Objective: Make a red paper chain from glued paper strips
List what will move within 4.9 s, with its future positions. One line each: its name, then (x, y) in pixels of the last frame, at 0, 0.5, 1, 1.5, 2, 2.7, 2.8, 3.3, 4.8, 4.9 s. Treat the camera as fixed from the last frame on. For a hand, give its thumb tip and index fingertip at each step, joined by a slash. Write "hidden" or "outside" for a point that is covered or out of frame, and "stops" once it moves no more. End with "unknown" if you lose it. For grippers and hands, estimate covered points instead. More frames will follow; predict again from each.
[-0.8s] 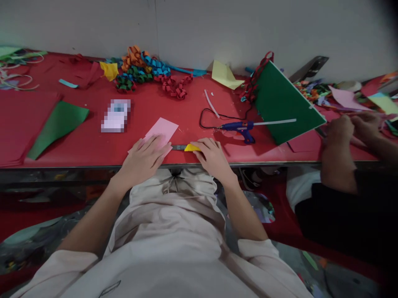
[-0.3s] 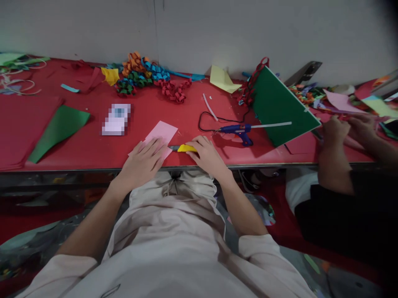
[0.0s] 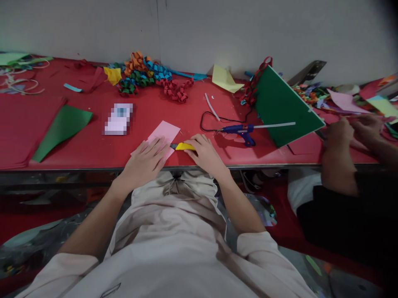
yellow utility knife: (183, 147) (173, 140) (182, 120) (189, 125) (189, 125) (189, 125) (189, 125) (189, 125) (193, 144) (193, 144)
pink paper sheet: (156, 143) (156, 143) (154, 156) (161, 146) (181, 140) (169, 146) (166, 146) (157, 141) (156, 144) (157, 145)
left hand: (163, 160)/(173, 145) (163, 160)/(171, 146) (157, 168)/(160, 153) (142, 144)/(139, 142) (160, 139)/(155, 120) (163, 164)/(168, 144) (155, 158)/(161, 142) (147, 138)/(154, 124) (166, 155)/(175, 140) (164, 157)/(174, 142)
right hand: (186, 150)/(183, 144) (177, 142)/(174, 136) (184, 125)/(184, 121) (168, 144)/(170, 145) (188, 138)/(192, 137) (171, 135)/(175, 133) (169, 137)/(173, 135) (169, 140)/(174, 133) (196, 149)/(194, 142) (195, 148)/(194, 141)

